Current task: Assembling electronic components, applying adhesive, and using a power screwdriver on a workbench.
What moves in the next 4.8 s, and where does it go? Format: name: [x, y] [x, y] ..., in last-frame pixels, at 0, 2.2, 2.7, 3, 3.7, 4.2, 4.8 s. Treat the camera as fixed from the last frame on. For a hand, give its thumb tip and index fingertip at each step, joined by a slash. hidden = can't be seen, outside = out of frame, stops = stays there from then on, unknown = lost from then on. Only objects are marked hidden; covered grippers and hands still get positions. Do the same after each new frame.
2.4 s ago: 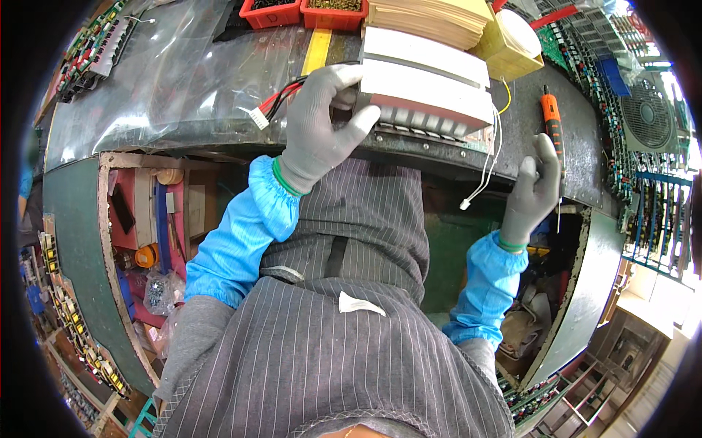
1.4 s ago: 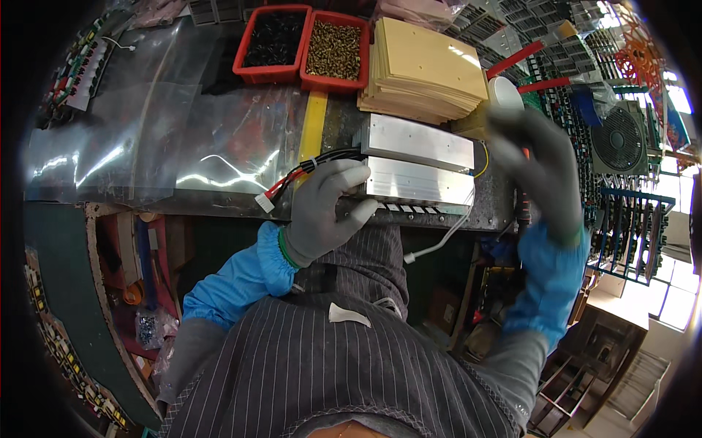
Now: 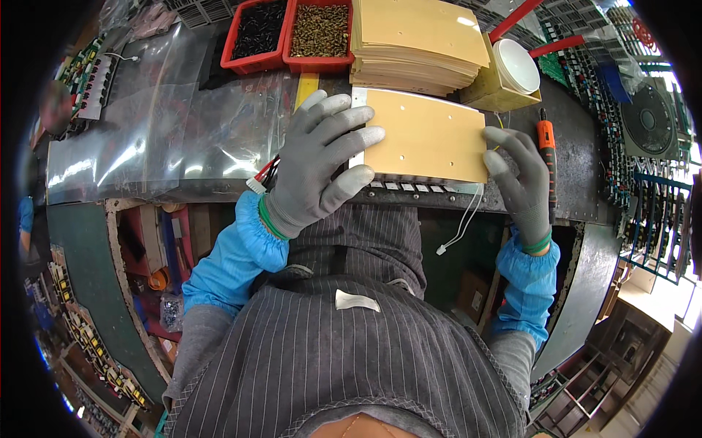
small black spacer: hidden hidden hidden [423, 86] [451, 106] hidden hidden
left hand: [372, 177]/[373, 131] [243, 9]/[259, 15] [318, 40]/[345, 28] [416, 85]/[433, 57] [375, 75]/[386, 65] [370, 73]/[385, 64] [399, 76]/[409, 66]
right hand: [492, 154]/[494, 129] [526, 165]/[526, 144] [468, 141]/[459, 109] [435, 102]/[430, 85] [461, 107]/[459, 100] [459, 106]/[457, 100] [412, 95]/[414, 74]

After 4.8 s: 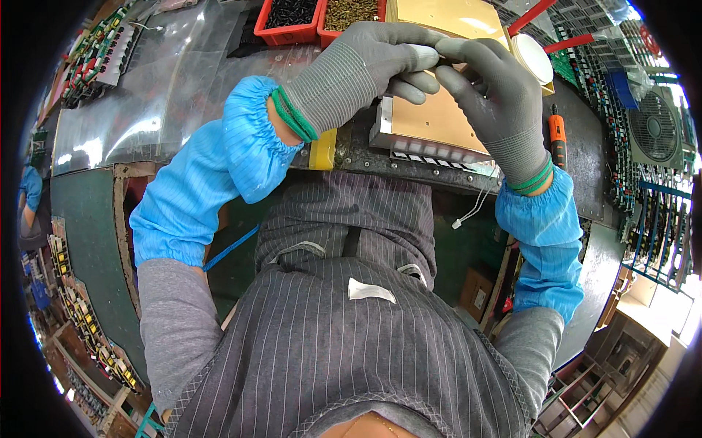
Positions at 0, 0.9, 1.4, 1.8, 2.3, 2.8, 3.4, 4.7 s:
small black spacer: [438, 61] [429, 77] stops
left hand: [430, 52]/[436, 48] [373, 46]/[392, 47] [359, 35]/[387, 45] [377, 40]/[400, 45] [377, 64]/[400, 51] [362, 56]/[387, 57] [401, 64]/[421, 59] [395, 120]/[404, 100]
right hand: [440, 71]/[443, 53] [438, 79]/[431, 68] [439, 80]/[432, 72] [428, 77]/[420, 54] [444, 111]/[444, 102] [443, 128]/[438, 117] [447, 96]/[440, 74] [481, 139]/[481, 129]

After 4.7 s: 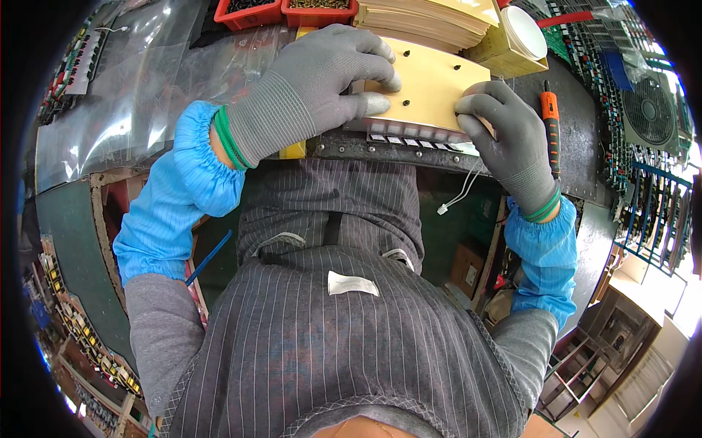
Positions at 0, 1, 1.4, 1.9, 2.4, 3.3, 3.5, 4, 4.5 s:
green circuit board: hidden [569, 42] [552, 41] [585, 61] [552, 119] [477, 86] [471, 90] [452, 97] [448, 98]
left hand: [371, 101]/[381, 79] [319, 72]/[327, 45] [216, 85]/[225, 61] [215, 82]/[225, 54] [265, 46]/[283, 18] [251, 65]/[264, 34] [245, 69]/[265, 38] [403, 135]/[415, 33] [394, 142]/[409, 44]
right hand: [468, 119]/[468, 108] [555, 75]/[560, 66] [542, 56]/[549, 48] [611, 86]/[615, 86] [584, 179]/[598, 162] [528, 126]/[529, 106] [531, 121]/[527, 107] [531, 115]/[520, 102] [536, 113]/[517, 100]

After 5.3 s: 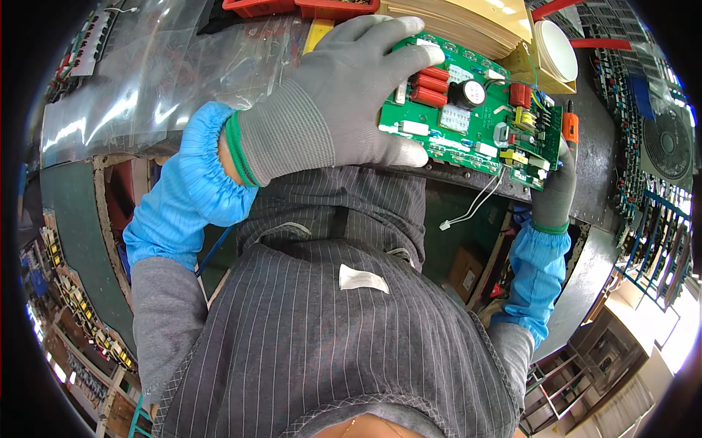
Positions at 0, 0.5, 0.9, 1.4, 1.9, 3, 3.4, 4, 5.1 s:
green circuit board: [469, 112] [468, 109] [471, 109] [481, 111] [466, 105] [443, 100] [440, 99] [446, 99] [481, 126]
red and black wire harness with white connector: hidden hidden hidden hidden hidden [303, 96] [392, 71] [399, 76] hidden
left hand: [407, 152]/[436, 51] [397, 139]/[428, 45] unknown
right hand: [556, 139]/[539, 121] [557, 138]/[539, 117] [560, 139]/[541, 118] [558, 144]/[591, 105] [475, 171]/[488, 64] [448, 159]/[446, 54] [451, 146]/[441, 50] [428, 129]/[425, 43] [447, 157]/[474, 71]

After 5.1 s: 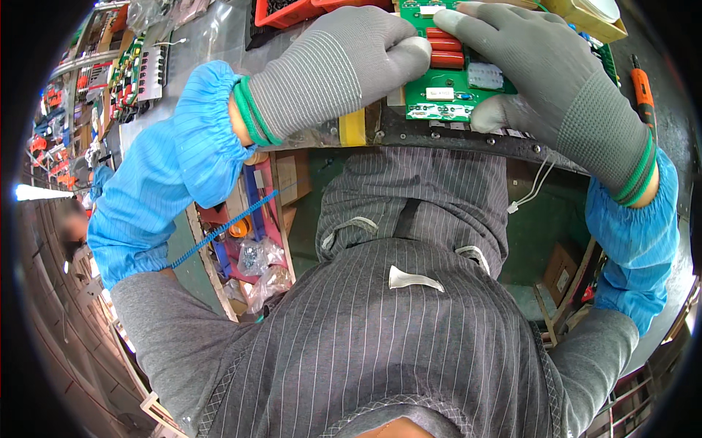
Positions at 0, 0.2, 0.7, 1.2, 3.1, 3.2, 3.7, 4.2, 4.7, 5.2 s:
green circuit board: [477, 64] [474, 64] [456, 76] [400, 94] stops
black plastic cover plate: hidden hidden hidden hidden [249, 39] [254, 34] [275, 14] [269, 40] [401, 53] [404, 37]
left hand: [412, 54]/[391, 60] [418, 53]/[408, 49] [410, 12]/[389, 35] [416, 71]/[385, 44] [376, 28]/[348, 13] [317, 5]/outside [282, 40]/outside [308, 30]/outside [418, 22]/[423, 29] [419, 23]/[425, 26]
right hand: [480, 120]/[463, 12] [483, 133]/[449, 18] [494, 123]/[455, 9] [424, 67]/[402, 35] [434, 52]/[431, 46] [432, 51]/[428, 44] [434, 55]/[431, 47] [424, 47]/[421, 40] [435, 51]/[434, 41] outside

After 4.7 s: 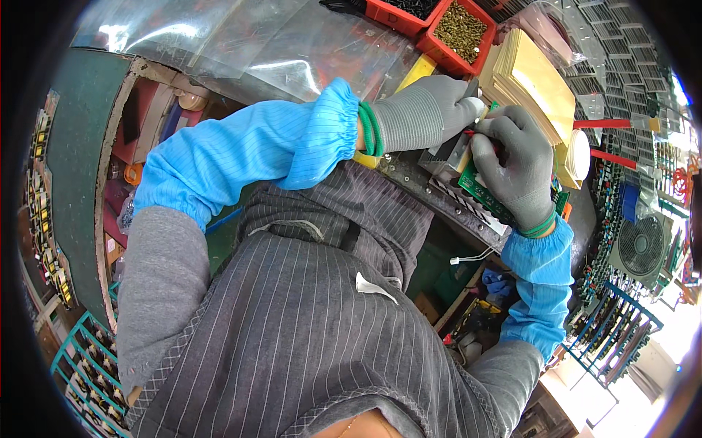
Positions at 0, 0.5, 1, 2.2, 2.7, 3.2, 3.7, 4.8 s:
orange and black power screwdriver: [566, 211] [566, 211] [566, 211] [566, 211] [566, 211] [566, 211] [551, 227] [593, 298]
black plastic cover plate: [458, 123] [464, 112] [458, 110] [456, 114] [456, 123] [453, 119] [445, 116] [454, 117]
left hand: [478, 109]/[464, 108] [474, 107]/[464, 104] [470, 106]/[456, 105] [467, 106]/[457, 97] [476, 107]/[462, 103] [470, 100]/[455, 100] [465, 100]/[452, 94] [469, 101]/[444, 84]
right hand: [482, 141]/[486, 135] [482, 37]/[474, 24] [449, 39]/[446, 38] [466, 5]/[461, 2] [496, 2]/outside [495, 192]/[504, 164] [542, 232]/[559, 227] [604, 323]/[644, 303]

